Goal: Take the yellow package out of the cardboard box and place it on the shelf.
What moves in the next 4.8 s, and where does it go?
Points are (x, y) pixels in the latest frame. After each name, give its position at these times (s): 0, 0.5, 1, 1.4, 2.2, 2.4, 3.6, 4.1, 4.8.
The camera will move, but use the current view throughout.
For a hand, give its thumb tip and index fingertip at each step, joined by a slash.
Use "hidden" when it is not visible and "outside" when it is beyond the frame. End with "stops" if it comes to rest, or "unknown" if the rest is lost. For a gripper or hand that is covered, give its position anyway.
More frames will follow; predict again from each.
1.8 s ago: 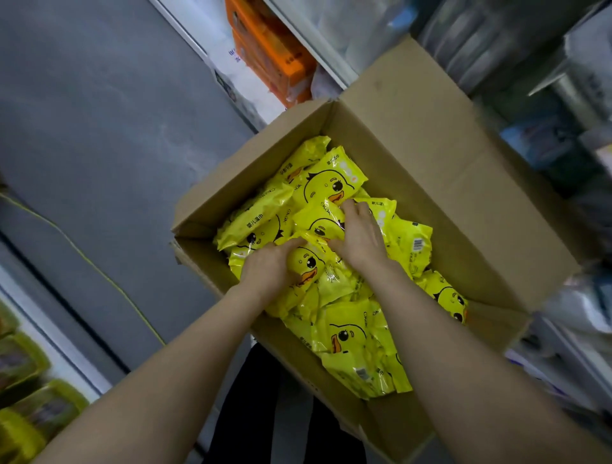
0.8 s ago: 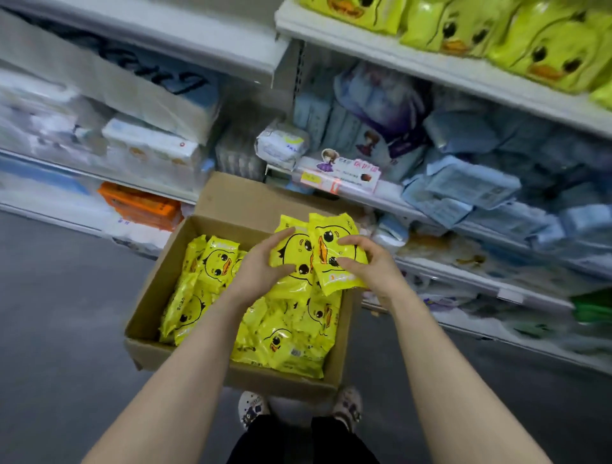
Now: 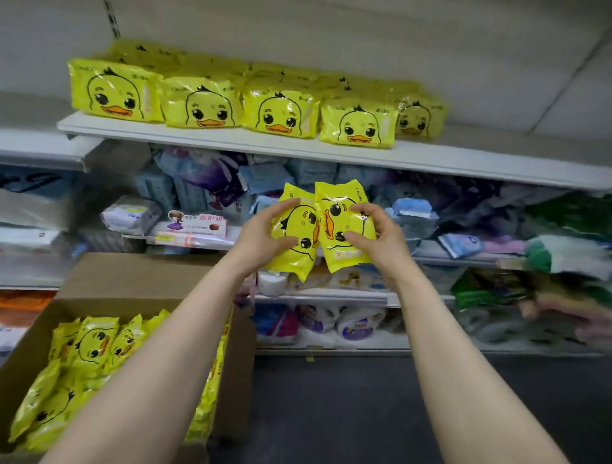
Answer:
yellow duck wipes pack: (298, 232) (395, 176) (436, 98) (417, 120) (412, 92) (420, 90) hidden hidden hidden
yellow duck wipes pack: (344, 225) (458, 175) (494, 123) (476, 119) (418, 117) (422, 118) (412, 131) stops
left hand: (296, 241)/(300, 200) (390, 179)/(405, 141) (424, 101)/(454, 75) (405, 110)/(439, 106) (396, 90)/(422, 84) (402, 94)/(427, 81) (212, 253)/(220, 224) (71, 315)/(78, 283) (106, 399)/(119, 371)
right hand: (343, 237)/(348, 210) (455, 178)/(460, 160) (497, 134)/(501, 116) (482, 130)/(476, 119) (424, 129)/(411, 119) (426, 136)/(417, 118) (251, 254)/(237, 228) (119, 319)/(110, 287) (155, 414)/(149, 375)

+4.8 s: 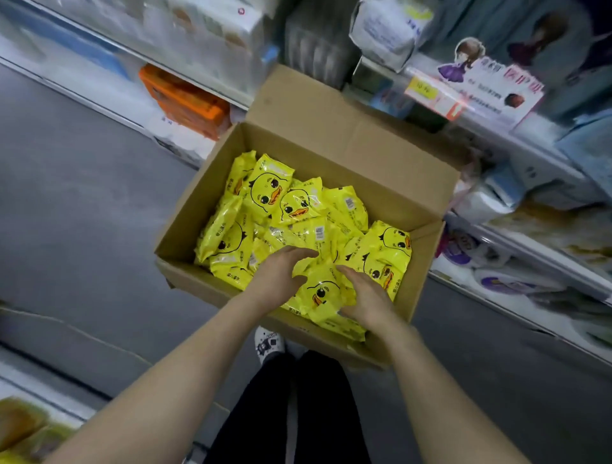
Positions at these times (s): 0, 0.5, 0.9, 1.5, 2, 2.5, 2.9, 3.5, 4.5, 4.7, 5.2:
yellow duck wipes pack: hidden (324, 279) (305, 242) (269, 238) (271, 238) (293, 246) (379, 214) outside hidden hidden hidden
yellow duck wipes pack: (298, 203) (298, 203) (298, 203) (291, 206) (297, 230) (332, 250) (451, 229) outside hidden hidden hidden
left hand: (303, 277)/(317, 251) (310, 286)/(319, 262) (319, 265)/(297, 225) (268, 244)/(243, 213) (279, 246)/(244, 211) (297, 257)/(287, 215) (380, 238)/(388, 171) outside unknown
right hand: (342, 312)/(337, 264) (333, 292)/(336, 274) (323, 227)/(314, 227) (293, 201)/(288, 183) (295, 232)/(299, 202) (333, 240)/(334, 228) (447, 231)/(467, 201) outside unknown

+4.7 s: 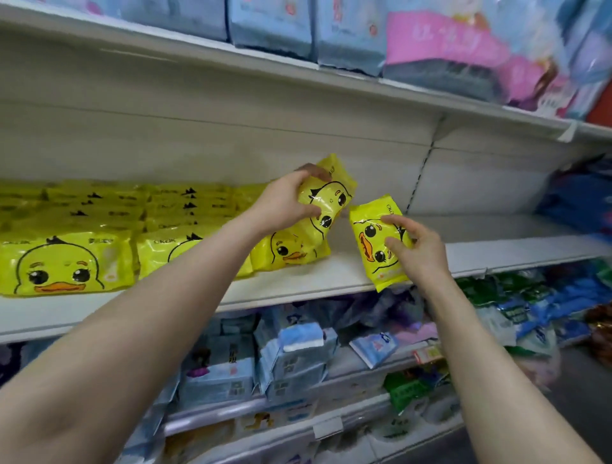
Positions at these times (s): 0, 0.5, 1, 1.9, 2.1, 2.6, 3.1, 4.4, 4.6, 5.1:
yellow duck wipes pack: (328, 196) (346, 173) (330, 205) (322, 189) (322, 189) hidden hidden hidden hidden hidden
yellow duck wipes pack: (381, 242) (388, 219) (374, 216) (337, 210) (337, 213) (355, 209) hidden hidden hidden hidden
left hand: (321, 215)/(330, 181) (341, 182)/(356, 159) (318, 207)/(337, 195) (304, 182)/(324, 172) (303, 182)/(321, 171) (260, 200)/(273, 177) outside outside outside outside
right hand: (385, 240)/(379, 216) (398, 220)/(383, 204) (379, 215)/(364, 209) (337, 211)/(322, 209) (337, 209)/(321, 200) (298, 197)/(278, 185) (69, 341)/(12, 336) outside outside outside

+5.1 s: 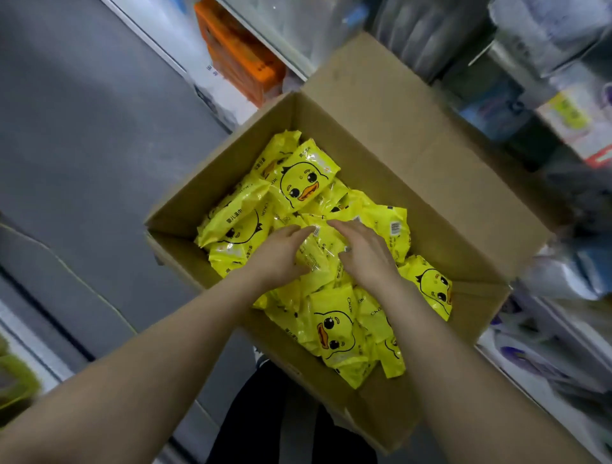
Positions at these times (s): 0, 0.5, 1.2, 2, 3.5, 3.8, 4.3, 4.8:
yellow duck wipes pack: hidden hidden (308, 282) (341, 263) (412, 258) (578, 290) hidden hidden
yellow duck wipes pack: hidden hidden (364, 290) (356, 297) (475, 292) outside outside hidden
left hand: (309, 269)/(313, 222) (311, 285)/(311, 230) (312, 260)/(312, 256) (338, 285)/(327, 241) (405, 283)/(425, 224) (584, 324)/outside unknown
right hand: (343, 254)/(330, 219) (336, 258)/(336, 221) (390, 325)/(364, 308) (358, 305)/(386, 276) (489, 309)/(514, 270) outside unknown

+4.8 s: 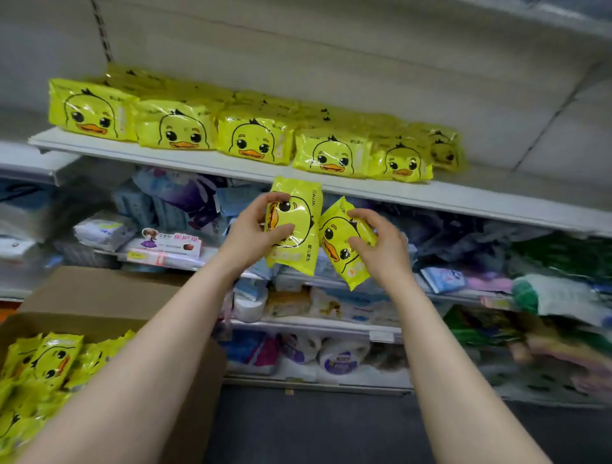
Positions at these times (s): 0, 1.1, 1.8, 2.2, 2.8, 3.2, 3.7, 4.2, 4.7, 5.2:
yellow duck wipes pack: (295, 225) (420, 118) (454, 121) (478, 127) (472, 165) (472, 164) (471, 163) (466, 161) (460, 160) (460, 160)
yellow duck wipes pack: (346, 242) (477, 153) (446, 160) (473, 162) (473, 162) (463, 148) (466, 145) (467, 141) hidden hidden
left hand: (292, 228)/(292, 200) (420, 119)/(417, 97) (440, 127)/(444, 103) (466, 140)/(468, 116) (445, 174)/(469, 142) (444, 175)/(468, 141) (442, 174)/(464, 141) (437, 176)/(459, 140) (444, 145)/(445, 118) (324, 168)/(320, 141)
right hand: (349, 242)/(348, 215) (480, 150)/(484, 128) (454, 159)/(442, 148) (477, 142)/(483, 120) (486, 141)/(486, 134) (465, 146)/(461, 150) (466, 149)/(467, 143) (488, 138)/(482, 131) (468, 134)/(462, 124) (346, 167)/(338, 155)

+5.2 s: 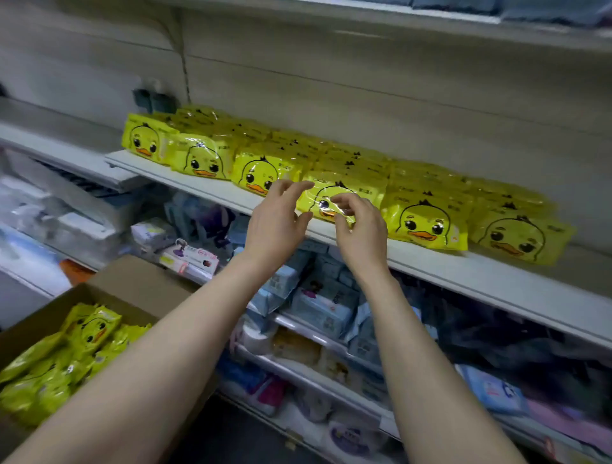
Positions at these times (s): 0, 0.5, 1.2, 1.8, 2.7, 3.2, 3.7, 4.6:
yellow duck wipes pack: hidden hidden hidden hidden (67, 397) (92, 350) (101, 369) (86, 323)
yellow duck wipes pack: hidden hidden (95, 431) (95, 431) (96, 424) (123, 360) (126, 367) (115, 327)
left hand: (309, 214)/(311, 185) (137, 258)/(137, 231) (71, 279)/(73, 259) (45, 350)/(66, 328) (61, 388)/(83, 380) (85, 357)/(83, 349) (90, 387)/(100, 360) (79, 335)/(98, 308)
right hand: (340, 217)/(331, 202) (174, 261)/(166, 250) (116, 294)/(108, 281) (82, 360)/(91, 339) (102, 421)/(118, 394) (124, 361)/(149, 339) (121, 381)/(152, 349) (110, 347)/(130, 318)

